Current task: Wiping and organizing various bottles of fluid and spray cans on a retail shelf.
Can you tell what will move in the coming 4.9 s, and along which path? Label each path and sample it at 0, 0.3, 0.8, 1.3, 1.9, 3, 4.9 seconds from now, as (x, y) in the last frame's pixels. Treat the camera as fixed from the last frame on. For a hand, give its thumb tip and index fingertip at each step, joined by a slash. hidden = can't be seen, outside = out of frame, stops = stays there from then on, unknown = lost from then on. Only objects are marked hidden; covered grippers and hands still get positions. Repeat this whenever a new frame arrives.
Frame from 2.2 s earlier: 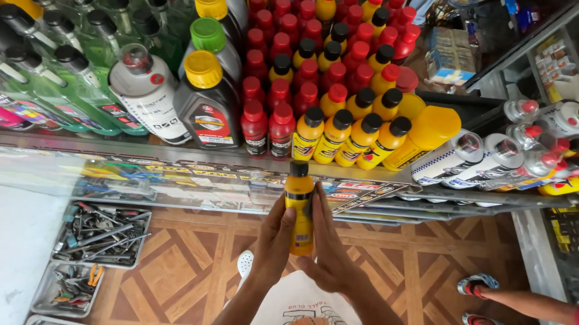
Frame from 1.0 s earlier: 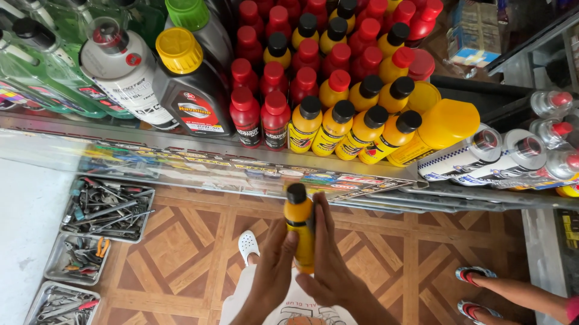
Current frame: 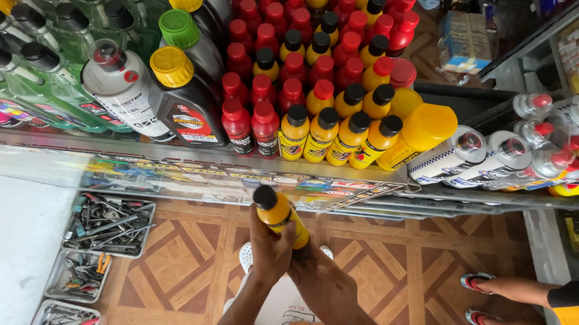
yellow bottle with black cap: (281, 218) (288, 220) (304, 248) (308, 239) (283, 213) outside hidden
yellow bottle with red cap: (317, 3) (317, 3) (317, 3) (317, 3) (317, 3) hidden outside
small dark cloth: (303, 254) (325, 227) (285, 224) (304, 210) (322, 202) outside hidden
left hand: (291, 226)/(275, 200) (296, 230)/(286, 193) (297, 244)/(311, 238) (305, 245)/(292, 219) (262, 198)/(285, 180) outside (261, 224)/(235, 204)
right hand: (317, 263)/(291, 238) (329, 243)/(322, 219) (306, 237)/(312, 185) (298, 251)/(314, 184) (332, 201)/(328, 191) outside outside

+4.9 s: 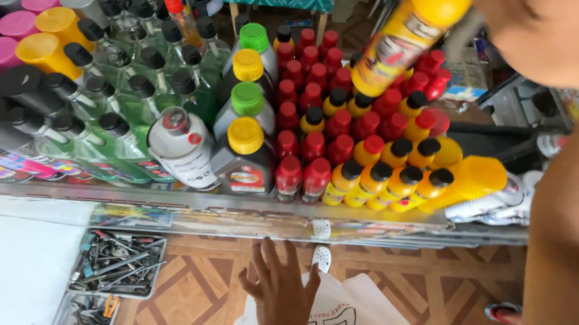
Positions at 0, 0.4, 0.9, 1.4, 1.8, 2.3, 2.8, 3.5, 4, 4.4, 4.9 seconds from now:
yellow bottle with red cap: (407, 41) (455, 259) (334, 282) (361, 261) (340, 254) (348, 256) (340, 242) (354, 245) (364, 249) (350, 251) (335, 254)
small dark cloth: hidden hidden (367, 263) (364, 264) (362, 264) (377, 272) (352, 272) (368, 271) (385, 262) (369, 294) (349, 307)
left hand: (313, 265)/(286, 246) (320, 315)/(310, 318) (335, 302)/(336, 266) (359, 281)/(355, 249) (347, 268)/(352, 246) (353, 267)/(353, 243) (335, 252)/(335, 228) (360, 260)/(355, 238) (369, 264)/(364, 239) (353, 261)/(349, 239) (340, 271)/(341, 252)
right hand: (498, 24)/(484, 9) (506, 246)/(497, 210) (349, 280)/(357, 245) (362, 316)/(380, 257) (365, 308)/(359, 280) (373, 280)/(373, 252) (343, 304)/(361, 249) (360, 300)/(371, 241) (372, 294)/(380, 231) outside/(369, 267) outside/(356, 278)

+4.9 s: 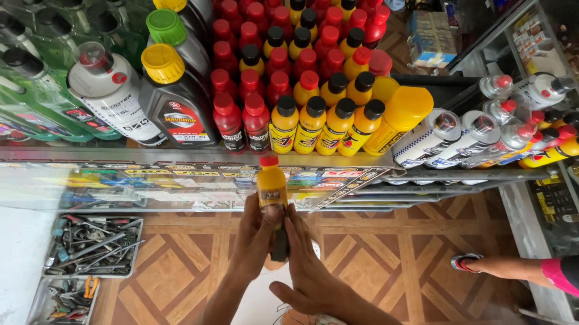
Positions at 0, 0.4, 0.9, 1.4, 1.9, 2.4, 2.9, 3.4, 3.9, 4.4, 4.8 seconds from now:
yellow bottle with red cap: (273, 199) (286, 204) (278, 206) (284, 209) (288, 215) (292, 210) (291, 199) (268, 192) (283, 205) (311, 257) (301, 253)
small dark cloth: (280, 242) (294, 214) (285, 215) (294, 205) (306, 206) (306, 209) (301, 207) (300, 218) (327, 200) (332, 210) (323, 213)
left hand: (275, 212)/(279, 197) (278, 219)/(285, 196) (271, 218)/(277, 196) (272, 213)/(280, 192) (280, 221)/(284, 199) (288, 222)/(287, 197) (282, 207)/(287, 187) (293, 198)/(274, 183) (302, 219)/(290, 194) (304, 265)/(323, 274) (310, 253)/(314, 243)
right hand: (273, 279)/(288, 216) (283, 247)/(298, 187) (275, 250)/(289, 190) (280, 233)/(293, 175) (290, 230)/(298, 176) (290, 230)/(305, 181) (289, 229)/(301, 175) (305, 220)/(290, 201) (331, 213)/(316, 189) (339, 243)/(320, 229) (302, 218)/(305, 214)

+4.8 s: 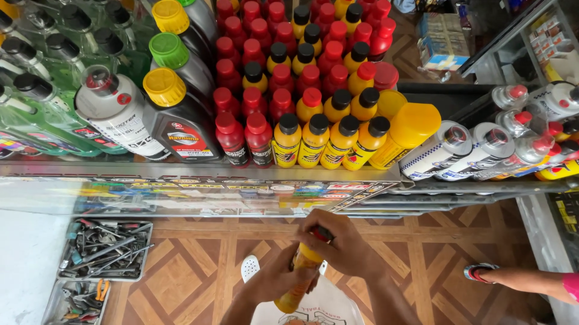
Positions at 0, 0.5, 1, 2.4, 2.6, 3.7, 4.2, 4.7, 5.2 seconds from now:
yellow bottle with red cap: (301, 273) (287, 238) (282, 231) outside outside hidden hidden hidden hidden
yellow bottle with black cap: (339, 143) (339, 143) (339, 143) (339, 143) (339, 143) (339, 143) (337, 149) (310, 213) (339, 212)
small dark cloth: (323, 234) (301, 226) hidden hidden outside outside (349, 135) (334, 175) (352, 209)
left hand: (310, 272)/(315, 260) (301, 251)/(290, 229) (292, 246)/(282, 215) outside outside (298, 7)/outside (271, 294)/(251, 279) (301, 224)/(319, 207) (319, 231)/(326, 195)
right hand: (302, 238)/(305, 235) (300, 241)/(298, 210) (297, 231)/(279, 234) unknown

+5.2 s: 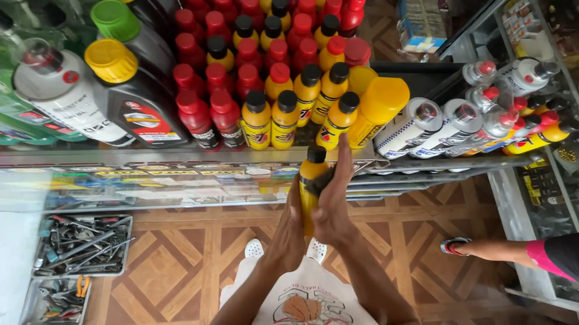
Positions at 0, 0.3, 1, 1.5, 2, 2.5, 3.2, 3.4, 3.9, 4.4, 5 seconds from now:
yellow bottle with black cap: (313, 190) (322, 180) (342, 180) (346, 190) (318, 190) (308, 200) (302, 194) (295, 203) (308, 211) (308, 208) (304, 206)
small dark cloth: (320, 182) (333, 212) (363, 189) (376, 208) (337, 224) (320, 207) (310, 240) (343, 215) (319, 186) (324, 185) (311, 183)
left hand: (292, 208)/(300, 173) (318, 195)/(314, 162) (342, 189)/(338, 172) (350, 201)/(338, 176) (324, 200)/(319, 182) (309, 205)/(309, 181) (322, 203)/(303, 177) (311, 214)/(298, 187) (315, 211)/(309, 194) (311, 206)/(313, 191) (309, 222)/(307, 195)
right hand: (323, 209)/(342, 145) (332, 232)/(342, 174) (344, 194)/(366, 144) (373, 228)/(371, 175) (345, 244)/(335, 175) (307, 206)/(328, 163) (331, 213)/(292, 213) (345, 215)/(340, 189) (344, 197)/(305, 163) (322, 197)/(324, 178) (301, 226)/(299, 183)

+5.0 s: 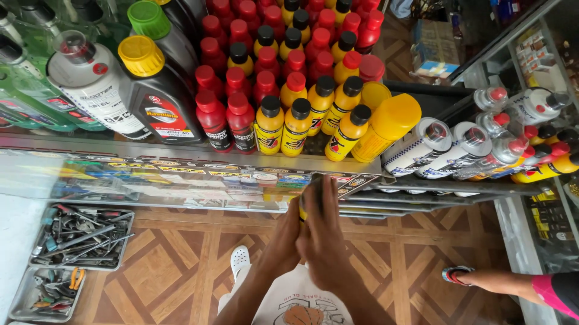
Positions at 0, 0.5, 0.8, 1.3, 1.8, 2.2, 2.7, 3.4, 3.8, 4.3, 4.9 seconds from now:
yellow bottle with black cap: (308, 210) (307, 219) (310, 223) (306, 220) (303, 249) (295, 272) (290, 238) (288, 245) (297, 277) (278, 237) (288, 205)
small dark cloth: (317, 188) (320, 195) (327, 208) (330, 228) (333, 243) (297, 237) (292, 220) (293, 218) (313, 237) (302, 240) (312, 177)
left hand: (312, 227)/(312, 199) (320, 243)/(310, 211) (318, 244)/(310, 208) (320, 231)/(307, 202) (316, 266)/(315, 242) (295, 282)/(310, 250) (300, 255)/(296, 222) (301, 265)/(301, 240) (305, 288)/(311, 270) (296, 252)/(277, 214) (312, 241)/(290, 199)
right hand: (304, 229)/(306, 187) (302, 242)/(321, 182) (307, 230)/(321, 181) (310, 249)/(298, 238) (337, 237)/(336, 246) (296, 262)/(282, 248) (281, 260)/(286, 210) (281, 257)/(298, 206) (304, 246)/(298, 229) (279, 280)/(280, 234) (289, 216)/(295, 182)

